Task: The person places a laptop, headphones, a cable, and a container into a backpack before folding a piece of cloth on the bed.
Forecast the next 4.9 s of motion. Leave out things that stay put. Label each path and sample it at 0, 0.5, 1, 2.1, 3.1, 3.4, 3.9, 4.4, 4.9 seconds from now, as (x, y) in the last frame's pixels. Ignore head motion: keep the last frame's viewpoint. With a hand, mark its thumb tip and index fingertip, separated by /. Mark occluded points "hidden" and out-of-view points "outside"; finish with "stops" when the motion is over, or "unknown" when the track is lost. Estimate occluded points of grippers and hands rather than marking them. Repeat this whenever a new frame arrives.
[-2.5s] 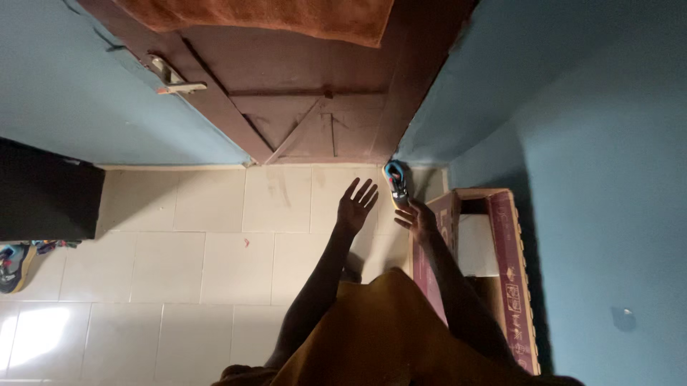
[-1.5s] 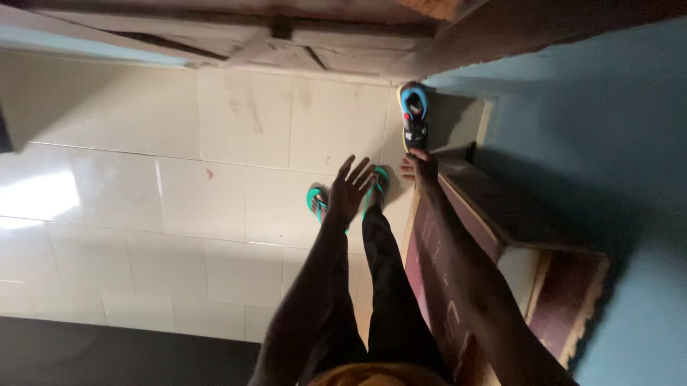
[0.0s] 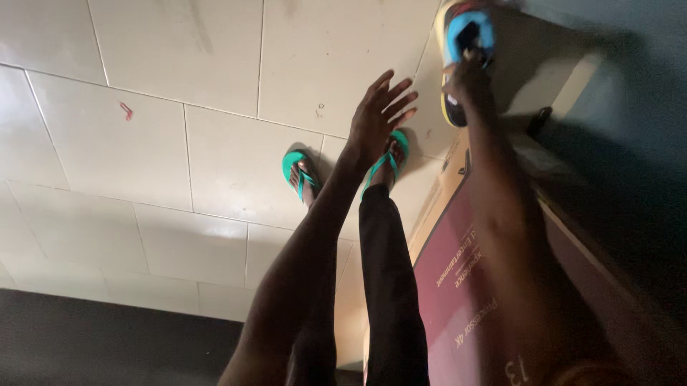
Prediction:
black sneaker with blue collar: (465, 56) (404, 98) (198, 301) hidden hidden outside outside outside hidden
left hand: (380, 89)/(393, 73) (340, 130)/(353, 110) (150, 347)/(161, 277) unknown
right hand: (446, 82)/(447, 67) (400, 113)/(395, 107) (226, 319)/(247, 278) unknown

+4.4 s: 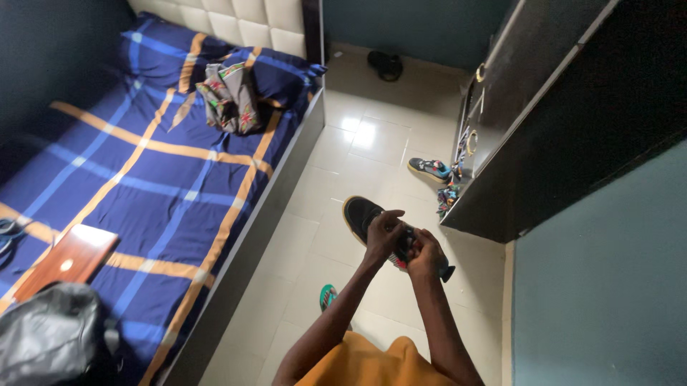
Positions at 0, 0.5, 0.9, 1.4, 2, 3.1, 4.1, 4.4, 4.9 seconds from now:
black sneaker with blue collar: (394, 236) (401, 150) (404, 110) (413, 55) (424, 14) outside outside outside outside
left hand: (401, 225)/(400, 214) (400, 149)/(401, 141) (395, 106)/(394, 100) (417, 63)/(413, 56) (431, 29)/(427, 24) outside outside outside outside
right hand: (419, 231)/(423, 230) (427, 163)/(432, 167) (426, 123)/(429, 126) (431, 74)/(434, 76) (437, 40)/(442, 39) outside outside outside outside

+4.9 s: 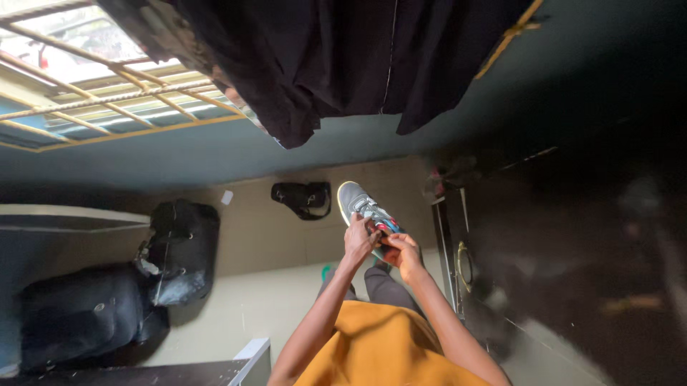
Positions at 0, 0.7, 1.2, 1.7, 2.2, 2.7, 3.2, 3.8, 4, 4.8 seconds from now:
black sneaker with blue collar: (369, 218) (384, 214) (383, 198) (383, 200) (371, 193) (370, 188) stops
left hand: (380, 234)/(373, 229) (386, 223)/(387, 218) (386, 210)/(390, 205) (380, 212)/(379, 202) (369, 211)/(366, 203) (368, 201)/(367, 198) (376, 187)/(379, 183) (395, 161)/(401, 154) (404, 148)/(412, 139) (460, 204)/(491, 207)
right hand: (393, 238)/(393, 236) (380, 225)/(380, 220) (380, 218)/(384, 217) (376, 215)/(383, 215) (366, 202)/(370, 201) (375, 203)/(375, 201) (403, 186)/(398, 183) (433, 165)/(426, 157) (455, 152)/(443, 139) (571, 283)/(549, 234)

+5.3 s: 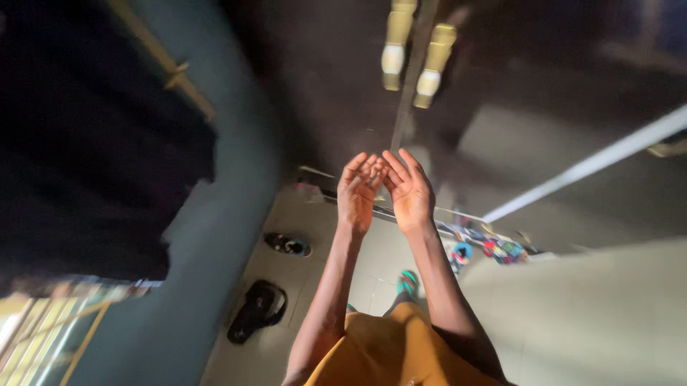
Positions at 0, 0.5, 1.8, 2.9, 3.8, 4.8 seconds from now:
left hand: (365, 170)/(364, 155) (530, 186)/(524, 167) (480, 182)/(478, 167) (554, 379)/(529, 355) (529, 320)/(516, 309) (468, 294)/(464, 292)
right hand: (416, 163)/(402, 149) (550, 193)/(561, 170) (508, 188)/(515, 164) (538, 323)/(533, 302) (541, 279)/(529, 266) (479, 278)/(469, 271)

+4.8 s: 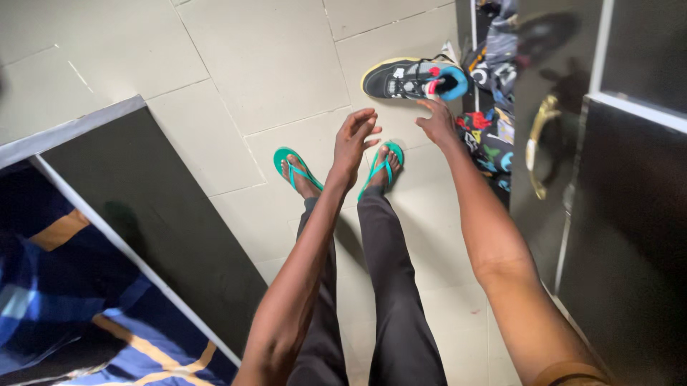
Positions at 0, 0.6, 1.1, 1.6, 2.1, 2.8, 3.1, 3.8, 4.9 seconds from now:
black sneaker with blue collar: (414, 81) (401, 92) (398, 99) (401, 98) (351, 120) hidden hidden hidden hidden
left hand: (371, 121)/(372, 112) (344, 144)/(344, 135) (329, 151)/(332, 140) (335, 148)/(339, 139) (319, 179)/(316, 162) unknown
right hand: (415, 120)/(419, 100) (401, 122)/(413, 102) (392, 132)/(399, 113) (395, 127)/(406, 109) (358, 175)/(367, 146) unknown

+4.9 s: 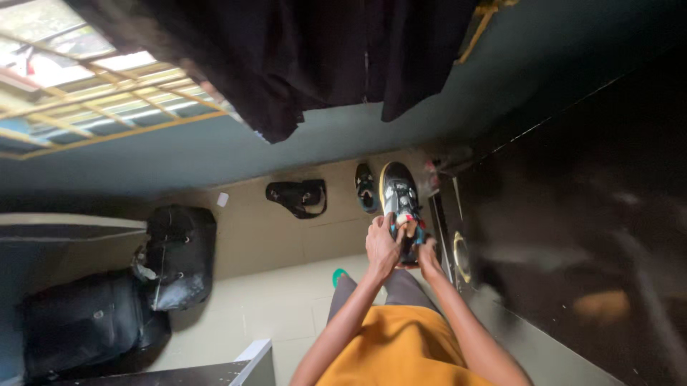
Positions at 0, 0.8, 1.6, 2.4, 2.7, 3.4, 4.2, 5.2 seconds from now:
black sneaker with blue collar: (401, 209) (409, 207) (397, 197) (389, 183) (389, 183) (389, 183) (389, 183) hidden
left hand: (402, 228)/(389, 211) (399, 202)/(391, 199) (388, 211)/(383, 207) (359, 172)/(362, 166) (315, 157)/(330, 141) (192, 230)/(207, 176) outside outside
right hand: (416, 233)/(417, 238) (410, 204)/(414, 197) (398, 196)/(399, 190) (390, 171)/(385, 165) (390, 138)/(369, 130) (276, 177)/(262, 146) (194, 384)/(189, 385) outside

